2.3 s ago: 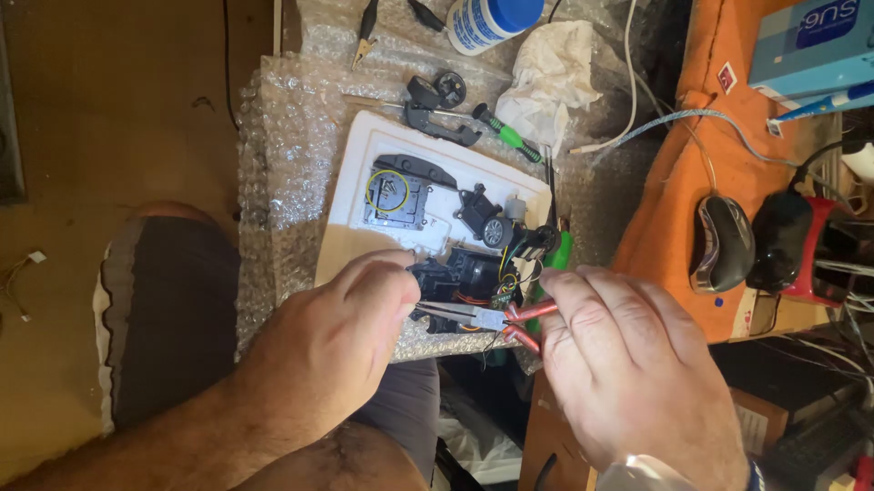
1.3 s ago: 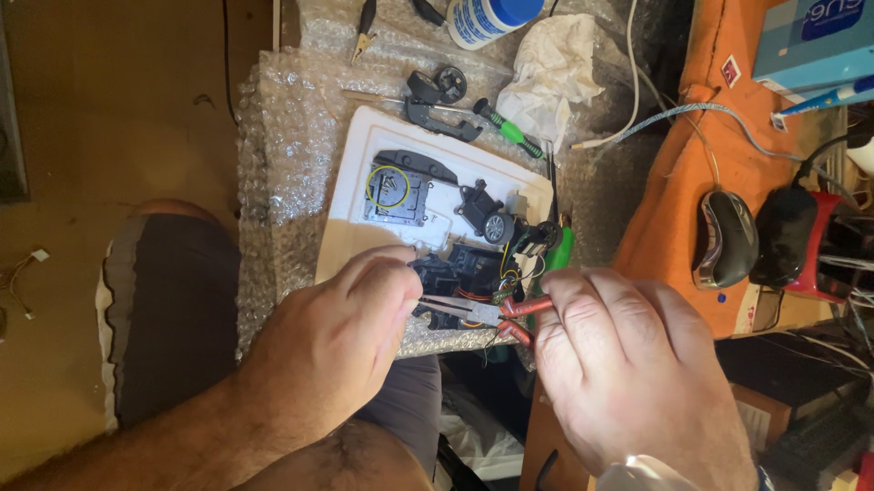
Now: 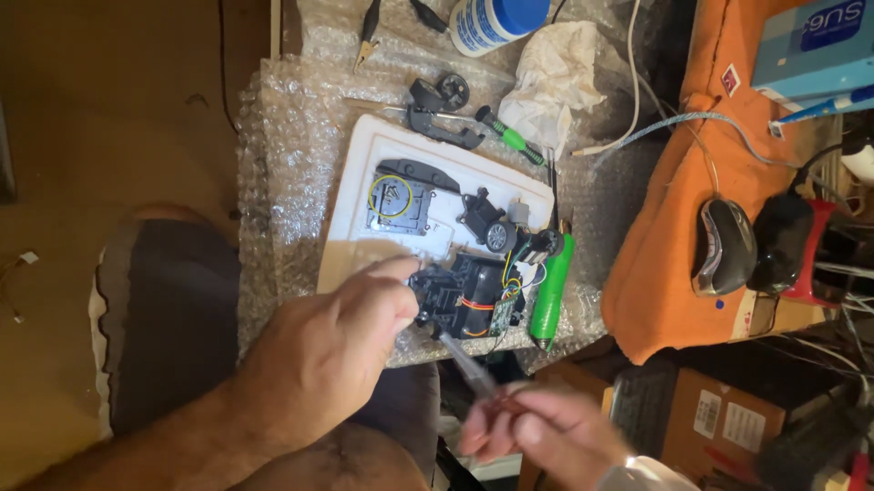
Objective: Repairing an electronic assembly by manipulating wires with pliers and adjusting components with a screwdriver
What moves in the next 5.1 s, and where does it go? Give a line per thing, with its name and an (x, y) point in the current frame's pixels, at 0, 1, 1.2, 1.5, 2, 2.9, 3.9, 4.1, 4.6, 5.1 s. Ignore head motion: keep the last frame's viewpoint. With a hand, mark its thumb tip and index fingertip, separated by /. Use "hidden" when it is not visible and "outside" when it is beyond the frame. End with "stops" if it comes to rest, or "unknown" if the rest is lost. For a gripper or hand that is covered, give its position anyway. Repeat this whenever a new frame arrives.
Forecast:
red-handled needle-nose pliers: (488, 390) (482, 380) (500, 386) (494, 388) (547, 417) (572, 315) stops
thin metal wire spring: hidden (394, 299) (396, 301) (403, 308) (398, 308) hidden (416, 335) (416, 334) (419, 337) (420, 344)
left hand: (382, 321)/(394, 316) (390, 308)/(389, 314) (385, 310)/(387, 315) (385, 309)/(389, 319) (378, 309)/(384, 324) (382, 319)/(384, 323) (401, 335)/(401, 341) (395, 332)/(399, 339) (403, 331)/(400, 343) (402, 337)/(405, 343)
right hand: (522, 430)/(490, 455) (485, 417)/(445, 411) (491, 425)/(459, 407) (441, 392)/(466, 394) (540, 453)/(500, 417) (568, 365)/(579, 346) (432, 340)/(428, 329) (435, 348)/(428, 330) (419, 346)/(436, 331) (424, 348)/(429, 336)

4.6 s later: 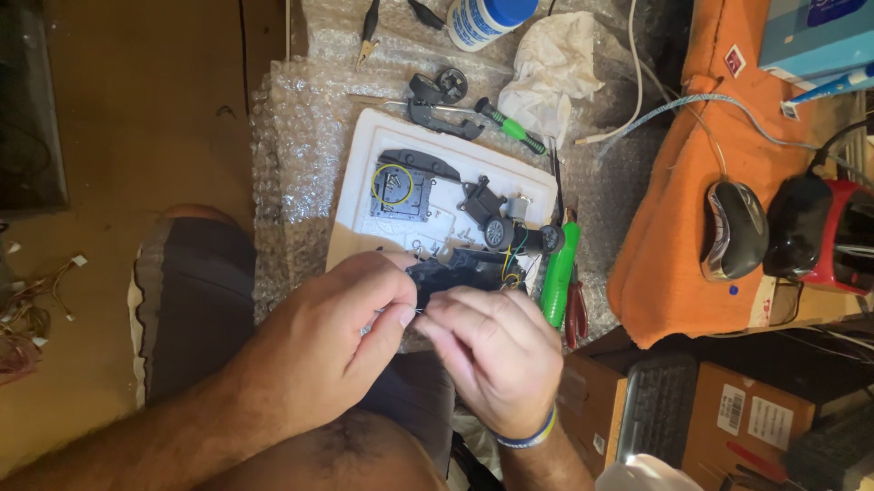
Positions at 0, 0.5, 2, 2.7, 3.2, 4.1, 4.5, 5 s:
black toy car chassis: (459, 274) (459, 274) (459, 274) (459, 274) (452, 294) (463, 301) (468, 300) (490, 289)
thin metal wire spring: (418, 312) (419, 319) (419, 292) (425, 292) (430, 293) (431, 291) (449, 296) (463, 299)
left hand: (402, 306)/(400, 318) (401, 312)/(405, 319) (400, 300)/(418, 288) (403, 298)/(427, 284) (403, 295)/(413, 298) (411, 290)/(411, 291) (430, 300)/(419, 312) (445, 302)/(427, 311)
right hand: (419, 322)/(434, 307) (423, 323)/(427, 311) (429, 305)/(433, 288) (434, 305)/(436, 288) (423, 346)/(450, 272) (434, 339)/(471, 276) (439, 330)/(475, 278) (464, 339)/(477, 299)

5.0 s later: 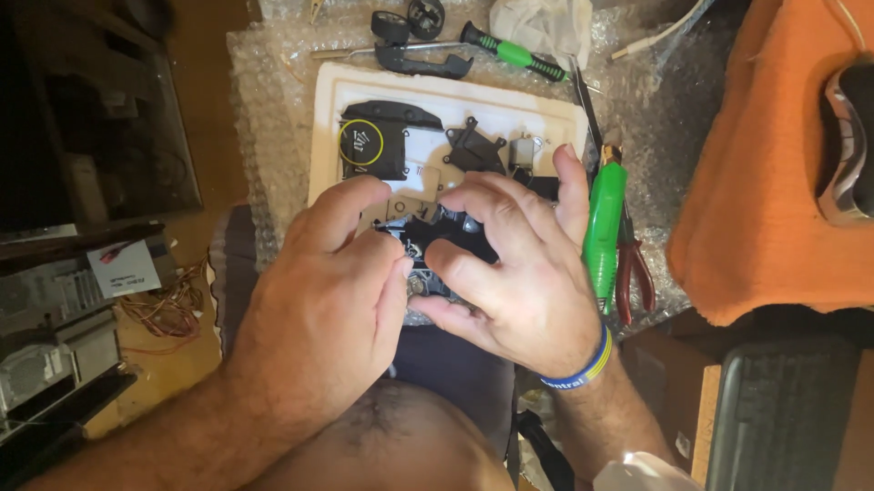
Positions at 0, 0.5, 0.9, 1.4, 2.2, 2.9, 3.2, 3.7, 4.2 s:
black toy car chassis: (448, 245) (438, 245) (433, 246) (415, 246) (419, 241) (418, 239) (423, 242) (423, 253) (428, 253)
thin metal wire spring: (412, 258) (402, 259) (392, 260) (373, 258) (370, 268) stops
left hand: (396, 262)/(379, 274) (391, 263)/(375, 271) (380, 264)/(380, 260) (370, 267)/(368, 227) (378, 290)/(370, 214) (373, 282)/(373, 203) (377, 282)/(380, 222) (364, 291)/(381, 232) (373, 294)/(367, 229)
right hand: (409, 305)/(442, 259) (399, 303)/(417, 261) (399, 302)/(414, 261) (388, 305)/(411, 263) (389, 301)/(409, 252) (391, 307)/(418, 256) (397, 300)/(409, 275) (407, 293)/(394, 278) (469, 334)/(515, 262)

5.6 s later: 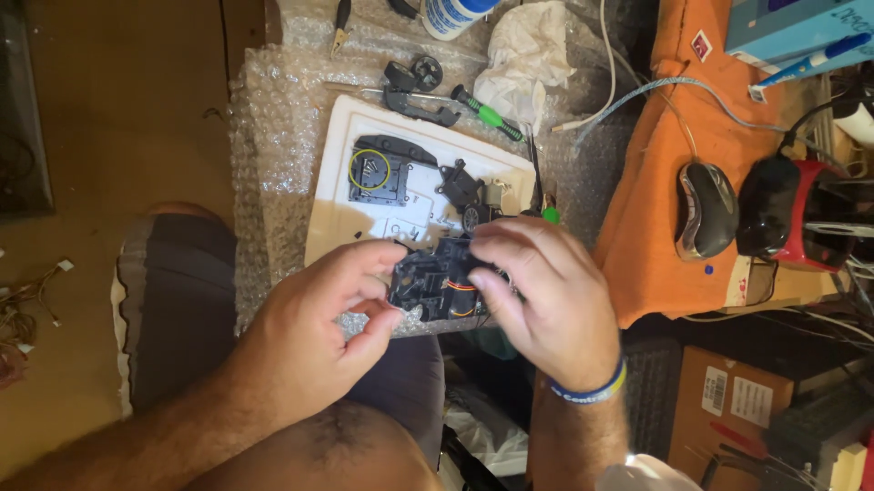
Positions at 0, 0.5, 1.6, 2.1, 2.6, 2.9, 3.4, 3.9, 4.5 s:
black toy car chassis: (445, 284) (437, 289) (437, 310) (443, 301) (449, 287) (453, 286) (447, 286) (454, 290) (458, 295)
bent metal wire clip: hidden hidden hidden hidden (452, 315) (439, 332) (463, 322) hidden hidden
left hand: (389, 314)/(399, 255) (377, 318)/(382, 269) (385, 348)/(383, 305) (392, 332)/(384, 281) (393, 322)/(395, 273) (399, 323)/(401, 273) (397, 322)/(403, 278) (402, 314)/(392, 240) (405, 315)/(391, 266)
right hand: (472, 274)/(477, 245) (426, 215)/(416, 218) (392, 252)/(396, 255) (417, 217)/(427, 214) (477, 335)/(467, 328) (462, 345)/(453, 336) (480, 311)/(491, 309) (416, 242)/(420, 247) (423, 252)/(404, 256)

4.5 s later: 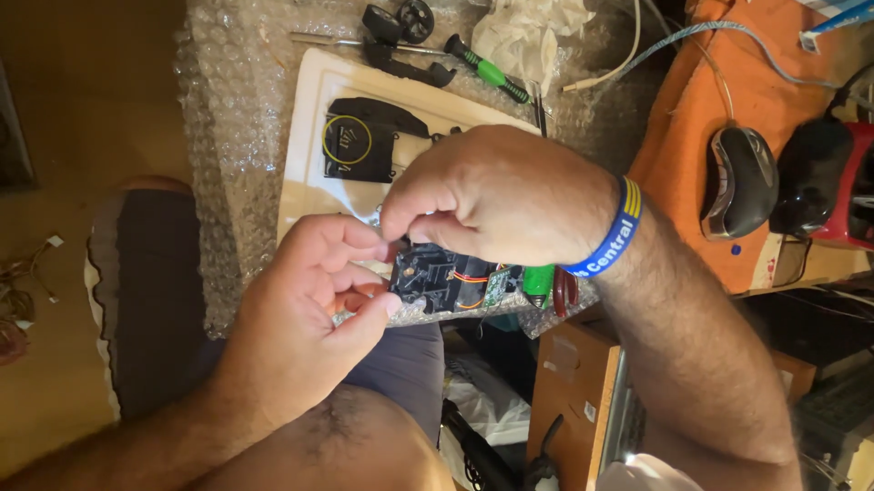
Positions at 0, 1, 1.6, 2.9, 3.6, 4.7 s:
black toy car chassis: (451, 281) (455, 273) (457, 265) (455, 267) (453, 265) (435, 252)
left hand: (392, 303)/(373, 247) (391, 293)/(378, 242) (393, 289)/(395, 235) (392, 286)/(384, 241) (387, 280)/(385, 243) (377, 283)/(393, 226)
right hand: (409, 233)/(387, 237) (429, 214)/(394, 216) (424, 198)/(395, 210) (404, 220)/(402, 225) (411, 216)/(399, 226) (423, 302)/(432, 275)

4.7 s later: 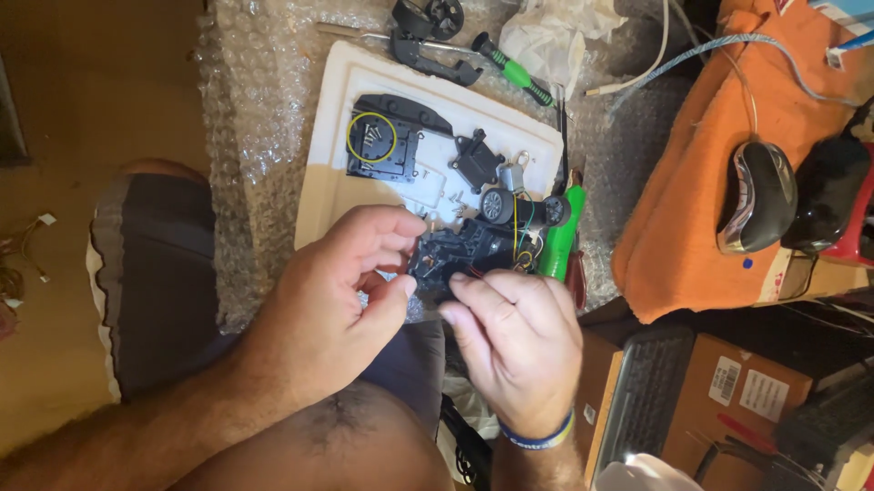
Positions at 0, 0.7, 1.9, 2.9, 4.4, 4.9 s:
black toy car chassis: (462, 256) (467, 258) (478, 264) (481, 265) (480, 262) (472, 257)
black tweezers: (563, 136) (563, 136) (563, 136) (563, 136) (583, 126) hidden
right hand: (447, 306)/(457, 280) (454, 305)/(469, 287) (578, 319)/(595, 294) (606, 176)/(611, 158) (593, 108)/(595, 117) (587, 263)/(590, 242)

